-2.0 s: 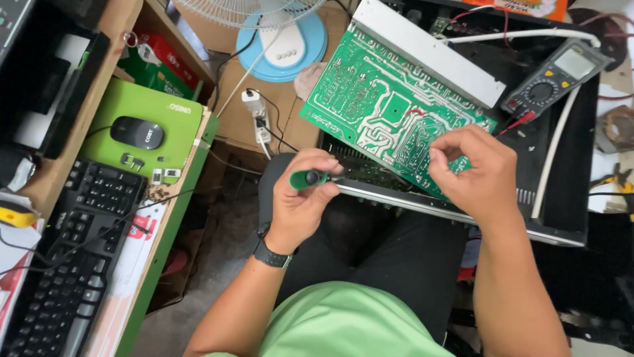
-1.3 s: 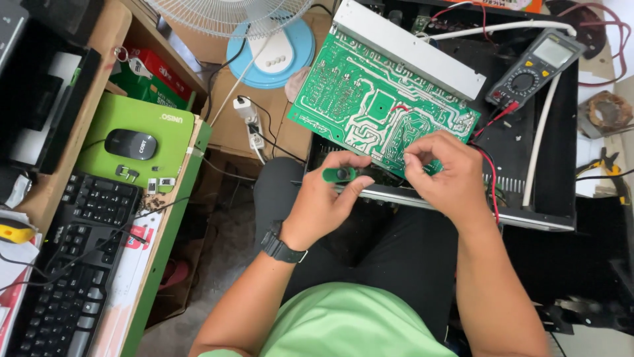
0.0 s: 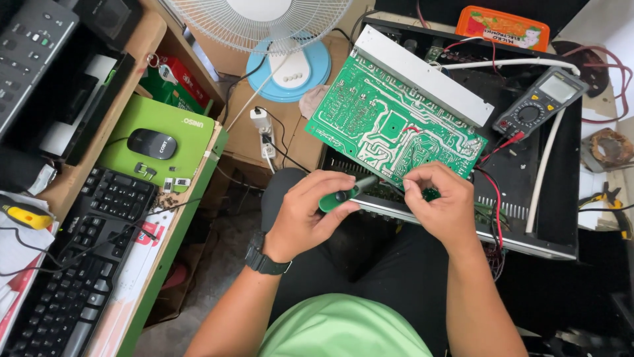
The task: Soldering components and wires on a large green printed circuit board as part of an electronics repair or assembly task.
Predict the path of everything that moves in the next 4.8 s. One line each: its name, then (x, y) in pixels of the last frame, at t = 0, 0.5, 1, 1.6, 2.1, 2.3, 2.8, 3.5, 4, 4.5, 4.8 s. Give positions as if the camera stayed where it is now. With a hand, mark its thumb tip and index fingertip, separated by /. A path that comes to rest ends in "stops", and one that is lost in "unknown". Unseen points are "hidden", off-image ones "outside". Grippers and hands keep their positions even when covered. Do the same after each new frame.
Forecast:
green and silver desoldering pump: (348, 193) (351, 141) (372, 147) (374, 150) (400, 180) (410, 192) (407, 201) (410, 200) (442, 207) stops
short thin piece of solder wire: hidden hidden hidden hidden hidden (483, 173) (462, 178) (452, 177) (475, 179) stops
left hand: (357, 202)/(356, 185) (348, 164)/(353, 157) (376, 179)/(379, 159) (367, 171)/(372, 152) (385, 189)/(394, 180) (397, 196)/(404, 191) (390, 210)/(403, 193) (406, 213)/(412, 195) (439, 214)/(432, 202) (446, 217)/(442, 198) (457, 206)/(458, 188)
right hand: (408, 179)/(406, 180) (413, 177)/(411, 177) (410, 178)/(408, 179) (410, 179)/(409, 179) (467, 171)/(465, 174) (496, 171)/(495, 177) (470, 178)/(469, 181) (459, 180)/(459, 181) (482, 179)/(481, 180) stops

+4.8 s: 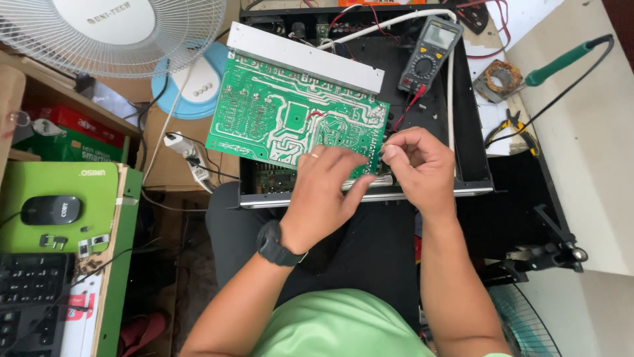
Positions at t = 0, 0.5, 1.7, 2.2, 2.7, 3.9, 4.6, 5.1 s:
green-handled soldering iron: (538, 76) (538, 76) (557, 57) (457, 102) (411, 112) (424, 117) (425, 116) (408, 117)
short thin piece of solder wire: (380, 150) (354, 144) hidden hidden hidden hidden hidden hidden
left hand: (371, 178)/(366, 161) (343, 149)/(344, 150) (329, 139)/(333, 145) (271, 109)/(274, 117) (297, 88)/(296, 96) (313, 86)/(312, 88) stops
right hand: (388, 144)/(386, 145) (366, 140)/(365, 141) (545, 57)/(557, 57) (474, 109)/(481, 104) (429, 117)/(428, 108) (444, 120)/(440, 116) (444, 121)/(440, 118) (426, 128)/(426, 119)

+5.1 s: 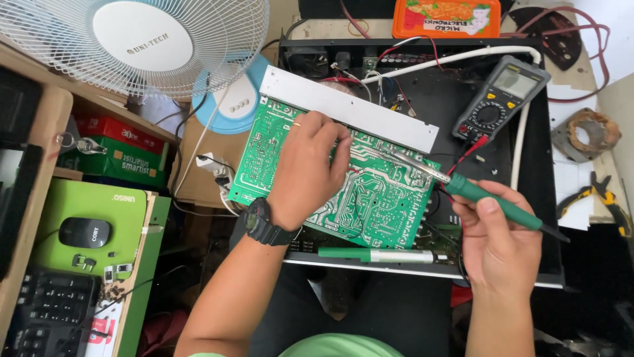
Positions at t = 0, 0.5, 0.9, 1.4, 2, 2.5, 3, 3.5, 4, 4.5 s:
green-handled soldering iron: (462, 185) (467, 184) (479, 184) (483, 185) (484, 188) (487, 190) (490, 190) (495, 190) (497, 199) (489, 203)
left hand: (346, 140)/(345, 141) (348, 138)/(347, 142) (350, 137)/(350, 138) (349, 139)/(345, 143) (354, 141)/(353, 144) (355, 142)/(353, 139) (355, 142)/(353, 143) (359, 143)/(356, 145) (365, 153)/(364, 153) (370, 150)/(367, 152)
right hand: (483, 200)/(483, 185) (483, 202)/(493, 188) (493, 204)/(503, 187) (500, 202)/(506, 187) (504, 203)/(506, 189) (510, 205)/(510, 192) (513, 202)/(513, 192) (518, 205)/(520, 193) (512, 216)/(523, 204) (504, 221)/(514, 208)

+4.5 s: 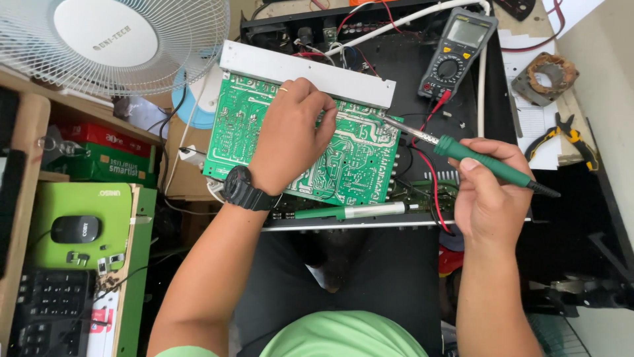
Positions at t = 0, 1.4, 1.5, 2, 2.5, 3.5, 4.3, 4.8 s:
green-handled soldering iron: (451, 148) (415, 137) (415, 136) (419, 133) (414, 132) (407, 137) (409, 135) (413, 131)
left hand: (331, 110)/(328, 112) (310, 102)/(309, 107) (311, 101)/(310, 107) (312, 99)/(311, 105) (313, 99)/(312, 105) (311, 101)/(308, 109) (315, 102)/(313, 103) (320, 101)/(318, 103)
right hand: (466, 162)/(474, 148) (429, 151)/(437, 137) (429, 151)/(437, 136) (434, 148)/(444, 135) (429, 146)/(438, 132) (419, 152)/(427, 140) (415, 151)/(427, 137) (425, 146)/(435, 131)

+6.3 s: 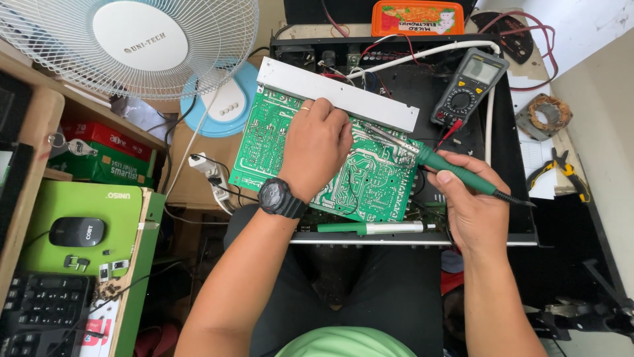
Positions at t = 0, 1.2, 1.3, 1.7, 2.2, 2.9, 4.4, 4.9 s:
green and silver desoldering pump: (369, 228) (369, 228) (369, 228) (369, 228) (369, 228) (355, 227) (286, 108) (282, 109)
left hand: (346, 125)/(342, 126) (312, 142)/(309, 151) (311, 146)/(305, 154) (332, 163)/(328, 170) (355, 221)/(350, 204) (345, 234)/(346, 218) (251, 98)/(262, 87) (249, 99)/(258, 88)

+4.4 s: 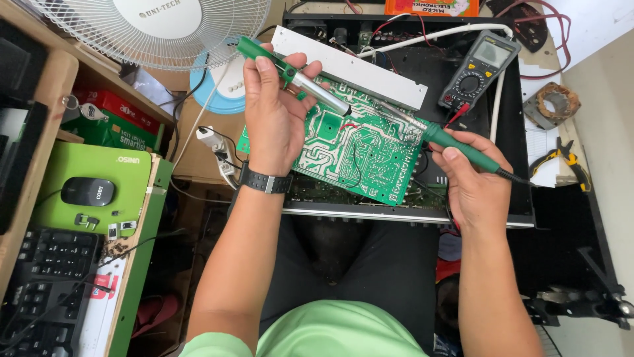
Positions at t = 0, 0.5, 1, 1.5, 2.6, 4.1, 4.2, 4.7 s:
green and silver desoldering pump: (294, 76) (291, 77) (296, 73) (300, 72) (311, 67) (317, 74) (318, 77) (317, 80)
left hand: (261, 62)/(272, 52) (259, 63)/(269, 53) (271, 53)/(285, 33) (280, 53)/(292, 34) (320, 63)/(305, 41) (329, 75)/(322, 59) (331, 79)/(324, 62) (331, 82)/(323, 66)

